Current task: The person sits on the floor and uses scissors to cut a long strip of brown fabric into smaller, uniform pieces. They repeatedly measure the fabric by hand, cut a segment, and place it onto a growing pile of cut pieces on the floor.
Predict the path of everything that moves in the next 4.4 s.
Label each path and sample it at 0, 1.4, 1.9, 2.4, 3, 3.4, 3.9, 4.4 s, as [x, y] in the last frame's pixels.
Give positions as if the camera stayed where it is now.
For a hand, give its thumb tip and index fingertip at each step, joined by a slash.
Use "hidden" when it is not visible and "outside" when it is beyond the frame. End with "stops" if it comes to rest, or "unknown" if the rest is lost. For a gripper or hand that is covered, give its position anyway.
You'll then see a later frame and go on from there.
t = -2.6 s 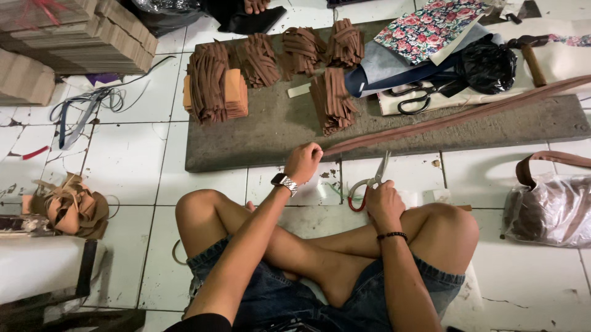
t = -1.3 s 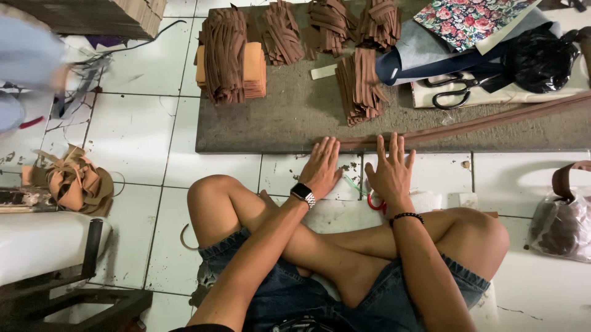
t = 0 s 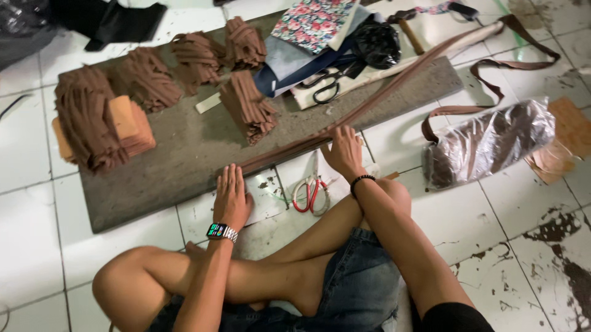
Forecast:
long brown fabric strip: [371, 104] [389, 102] [363, 116] [343, 126] [354, 115] [360, 109] [355, 120] [353, 126]
right hand: [323, 148]/[333, 136] [503, 46]/[495, 46] [461, 70]/[492, 45] [407, 93]/[416, 88] [434, 90]/[434, 83] [344, 129]/[347, 118] [310, 165]/[305, 137] [305, 170]/[301, 141]

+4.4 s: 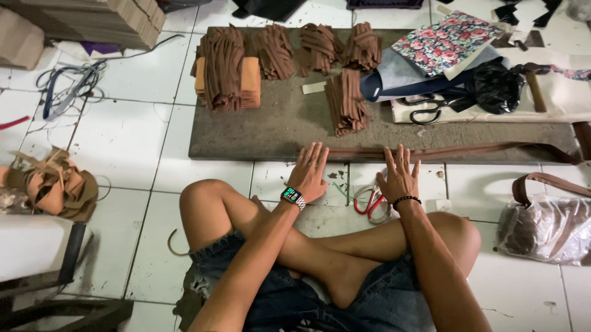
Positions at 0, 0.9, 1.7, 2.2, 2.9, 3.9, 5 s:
red-handled scissors: [374, 200] [374, 200] [374, 200] [374, 200] [379, 196] [364, 193] [362, 191]
long brown fabric strip: [448, 150] [433, 151] [436, 151] [437, 151] [432, 152] stops
right hand: [379, 175]/[386, 148] [376, 178]/[381, 150] [376, 178]/[381, 150] [379, 177]/[388, 149] [374, 189]/[387, 186] [348, 178]/[350, 196] [345, 175]/[348, 190]

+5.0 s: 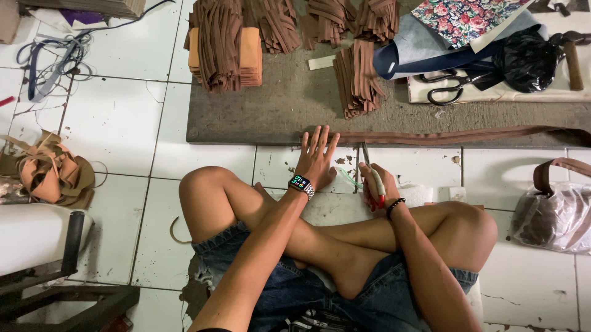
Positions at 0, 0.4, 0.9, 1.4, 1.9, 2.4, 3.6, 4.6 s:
red-handled scissors: [373, 180] [371, 178] [370, 178] [370, 177] [369, 168] [370, 155] [372, 150] [380, 158]
long brown fabric strip: [451, 136] [451, 137] [450, 138] [453, 137] [457, 135] [446, 131] [444, 130] [465, 133]
left hand: [331, 166]/[337, 134] [330, 165]/[336, 135] [330, 165]/[335, 134] [329, 163]/[336, 135] [358, 130]/[353, 134] [358, 127]/[355, 133] [359, 128]/[356, 133] [316, 78]/[314, 77]
right hand: [356, 165]/[358, 179] [356, 162]/[359, 177] [355, 160]/[362, 178] [357, 162]/[364, 180] [355, 161]/[361, 177] [356, 152]/[362, 168] [360, 148]/[363, 163] [364, 157]/[367, 159]

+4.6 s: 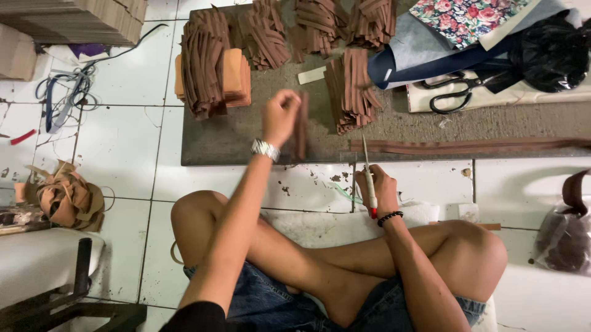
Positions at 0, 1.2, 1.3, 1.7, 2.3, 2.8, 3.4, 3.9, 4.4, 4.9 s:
red-handled scissors: [369, 182] [397, 202] [401, 207] [401, 207] [401, 207] [401, 207] [401, 207] [401, 207] [400, 202] [385, 216]
long brown fabric strip: [471, 147] [474, 156] [469, 158] [461, 155] [450, 155] [445, 154] [446, 152] [443, 155] [456, 157] [453, 155]
short brown fabric piece: [301, 125] [283, 108] stops
left hand: [298, 98]/[298, 96] [327, 186]/[333, 159] [322, 186]/[329, 159] [319, 181]/[316, 158] [329, 183]/[329, 155] [319, 183]/[325, 155] [318, 183]/[324, 155] stops
right hand: [359, 175]/[364, 175] [400, 183]/[421, 186] [390, 178]/[405, 154] [368, 180]/[381, 148] [359, 185]/[369, 150] [358, 186]/[366, 150] [360, 185]/[366, 150] [364, 184]/[375, 150] [393, 195]/[416, 190] [388, 191]/[404, 178]

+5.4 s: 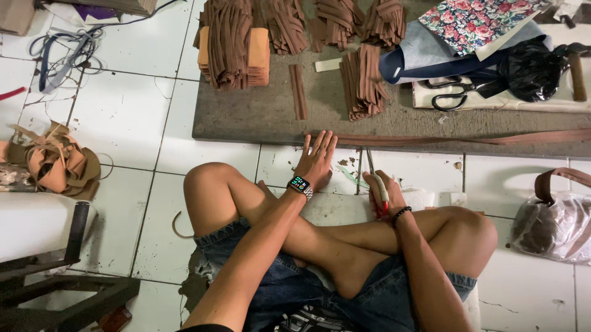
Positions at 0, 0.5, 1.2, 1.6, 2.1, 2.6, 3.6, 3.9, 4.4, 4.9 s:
red-handled scissors: [378, 185] [376, 183] [371, 178] [370, 179] [372, 170] [372, 169] [372, 168] [365, 172] [361, 186] [359, 182]
long brown fabric strip: [452, 140] [447, 140] [450, 139] [457, 133] [452, 127] [447, 126] [464, 127] [464, 127] [489, 128] [470, 128]
short brown fabric piece: hidden hidden hidden hidden hidden hidden [307, 97] [299, 76] [300, 83] [300, 83]
left hand: [326, 164]/[334, 137] [325, 162]/[335, 136] [326, 162]/[336, 136] [345, 139]/[349, 125] [359, 131]/[357, 136] [359, 130]/[357, 135] [314, 76]/[310, 78] [305, 83]/[301, 69] [392, 147]/[390, 124] [354, 160]/[351, 134]
right hand: [363, 176]/[368, 188] [359, 173]/[366, 185] [359, 169]/[366, 178] [360, 169]/[366, 177] [362, 160]/[366, 169] [361, 159]/[366, 166] [363, 159]/[365, 162] [357, 164]/[363, 161] [362, 179]/[367, 173] [396, 153]/[408, 126]

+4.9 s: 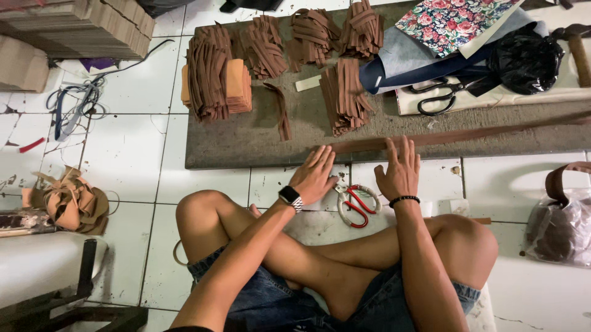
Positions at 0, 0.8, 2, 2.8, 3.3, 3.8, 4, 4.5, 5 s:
red-handled scissors: [352, 199] [352, 199] [348, 198] [367, 201] [359, 199] [359, 194] stops
long brown fabric strip: [452, 136] [436, 144] [438, 147] [449, 147] [443, 146] [440, 146] [439, 146] [438, 146] [434, 147]
left hand: [338, 179]/[334, 154] [320, 181]/[318, 155] [316, 178]/[319, 154] [315, 182]/[321, 155] [315, 179]/[322, 154] [316, 178]/[322, 154] [316, 178]/[322, 155] [314, 177]/[321, 154] [317, 166]/[323, 149]
right hand: [381, 168]/[390, 139] [362, 179]/[365, 149] [354, 194]/[363, 189] [349, 194]/[354, 198] [343, 189]/[353, 201] [343, 182]/[354, 192] stops

